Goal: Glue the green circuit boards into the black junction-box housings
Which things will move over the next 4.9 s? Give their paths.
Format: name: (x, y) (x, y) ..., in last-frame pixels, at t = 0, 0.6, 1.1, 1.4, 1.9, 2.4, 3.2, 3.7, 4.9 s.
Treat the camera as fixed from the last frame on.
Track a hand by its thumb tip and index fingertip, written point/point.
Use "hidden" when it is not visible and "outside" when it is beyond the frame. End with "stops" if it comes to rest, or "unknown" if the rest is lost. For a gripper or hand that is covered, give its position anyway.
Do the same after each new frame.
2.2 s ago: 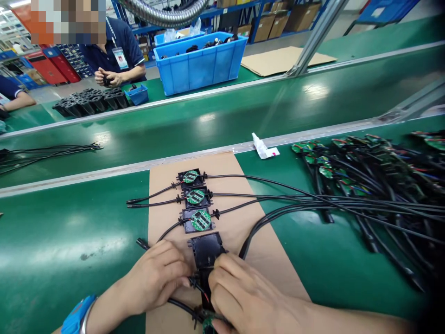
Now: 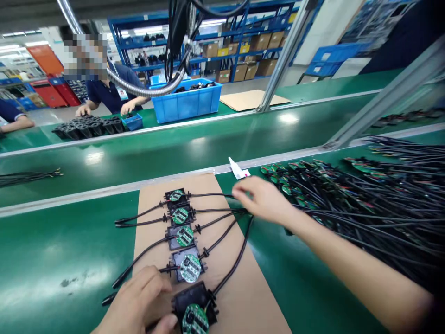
white glue tube: (239, 171) (197, 185) (186, 193) (178, 194) (179, 194) (181, 197) (189, 180) (182, 186) (192, 188)
left hand: (168, 310)/(173, 295) (199, 192)/(200, 202) (187, 199)/(186, 210) (180, 196)/(179, 198) (181, 201)/(183, 201) (180, 202)/(185, 207) (183, 225)/(188, 222) (179, 227)/(182, 207) (180, 228)/(182, 209)
right hand: (234, 193)/(236, 197) (198, 181)/(201, 186) (184, 194)/(195, 208) (186, 216)/(183, 199) (183, 205)/(180, 197) (185, 217)/(177, 213) (177, 182)/(185, 184) (164, 186)/(173, 187) (172, 187)/(179, 189)

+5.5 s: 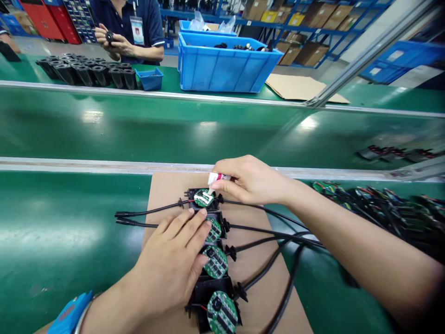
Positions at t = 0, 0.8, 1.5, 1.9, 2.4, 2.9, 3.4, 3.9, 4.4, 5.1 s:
white glue tube: (218, 179) (218, 228) (220, 216) (221, 261) (224, 269) (229, 262) (249, 289) outside (245, 333) outside
left hand: (205, 259)/(212, 229) (212, 303)/(215, 256) (202, 294)/(216, 257) outside/(222, 300) outside/(218, 296) outside/(215, 297) outside outside outside outside
right hand: (212, 185)/(218, 188) (216, 234)/(228, 239) (220, 221)/(224, 224) (222, 273)/(223, 268) (226, 275)/(232, 280) (232, 268)/(230, 267) (249, 298)/(245, 293) outside outside outside

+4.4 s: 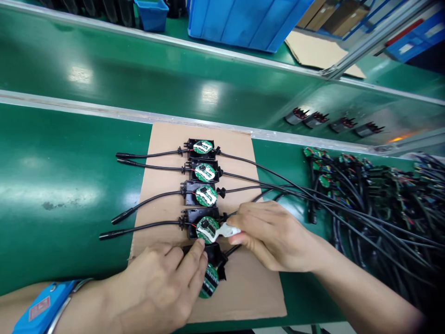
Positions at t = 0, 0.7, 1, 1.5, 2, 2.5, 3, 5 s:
white glue tube: (229, 230) (241, 233) (220, 298) (203, 298) (218, 313) (212, 293) (197, 297) (293, 138)
green circuit board with cables: (209, 280) (209, 280) (209, 280) (201, 278) (203, 276) (203, 277) (199, 278) (202, 274)
left hand: (187, 281)/(208, 258) (182, 297)/(209, 272) outside (199, 291)/(183, 275) (194, 290)/(189, 272) (196, 290)/(189, 267) (197, 288)/(183, 258) (178, 290)/(181, 271)
right hand: (233, 236)/(228, 235) (245, 239)/(240, 235) (228, 312)/(219, 295) (206, 311)/(201, 302) (225, 321)/(217, 313) (219, 294)/(213, 299) (200, 308)/(197, 297) (316, 127)/(323, 123)

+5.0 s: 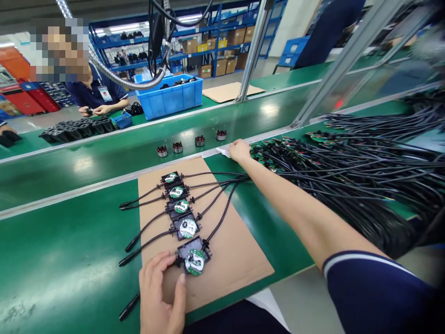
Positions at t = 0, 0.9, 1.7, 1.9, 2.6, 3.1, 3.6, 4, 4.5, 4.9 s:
green circuit board with cables: (195, 262) (196, 256) (192, 250) (193, 251) (195, 252) (195, 253) (195, 252) (195, 250) (194, 254) (194, 254)
left hand: (177, 275)/(174, 259) (174, 268)/(179, 268) (173, 259)/(182, 255) (170, 263)/(181, 255) (183, 268)/(193, 255) (187, 271)/(200, 263) (190, 279)/(204, 253) (194, 279)/(205, 251) (174, 245)/(183, 231) (166, 233)/(169, 232)
right hand: (227, 143)/(231, 139) (233, 263)/(229, 273) (213, 275)/(202, 266) (214, 277)/(206, 274) (217, 268)/(206, 261) (216, 252)/(216, 262) (217, 253)/(213, 258) (213, 245)/(212, 257) (210, 218)/(201, 219) (215, 220)/(217, 228)

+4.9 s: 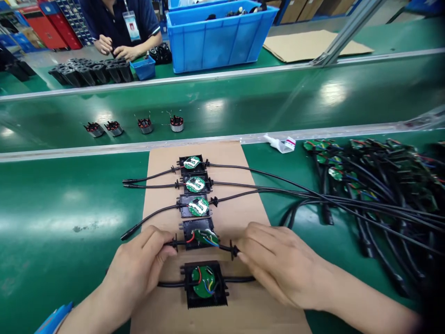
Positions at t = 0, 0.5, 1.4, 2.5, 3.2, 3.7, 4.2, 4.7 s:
green circuit board with cables: (205, 238) (199, 232) (196, 231) (198, 230) stops
left hand: (171, 244)/(174, 241) (183, 235)/(184, 236) (167, 237)/(175, 239) (195, 249)/(203, 242) (194, 249)/(205, 231) (197, 252)/(210, 235) (197, 250)/(211, 235) (188, 252)/(212, 231)
right hand: (246, 250)/(244, 259) (226, 243)/(219, 243) (210, 244)/(208, 240) (232, 246)/(227, 247) (221, 232)/(223, 243) (223, 234)/(224, 242) (228, 235)/(221, 239) (222, 230)/(218, 233)

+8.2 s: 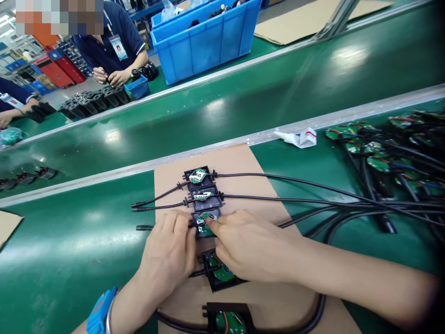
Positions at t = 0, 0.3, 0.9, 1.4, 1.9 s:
green circuit board with cables: (206, 223) (208, 224) (211, 224) (213, 220) (216, 221)
black junction-box housing: (207, 224) (209, 224) (213, 225) (217, 224) (218, 224)
left hand: (192, 228)/(195, 224) (198, 239)/(209, 234) (196, 245)/(213, 233) (204, 250)/(220, 229) (204, 249)/(222, 226)
right hand: (221, 241)/(218, 239) (236, 238)/(231, 236) (235, 220)/(236, 226) (241, 227)/(240, 233) (233, 222)/(232, 233)

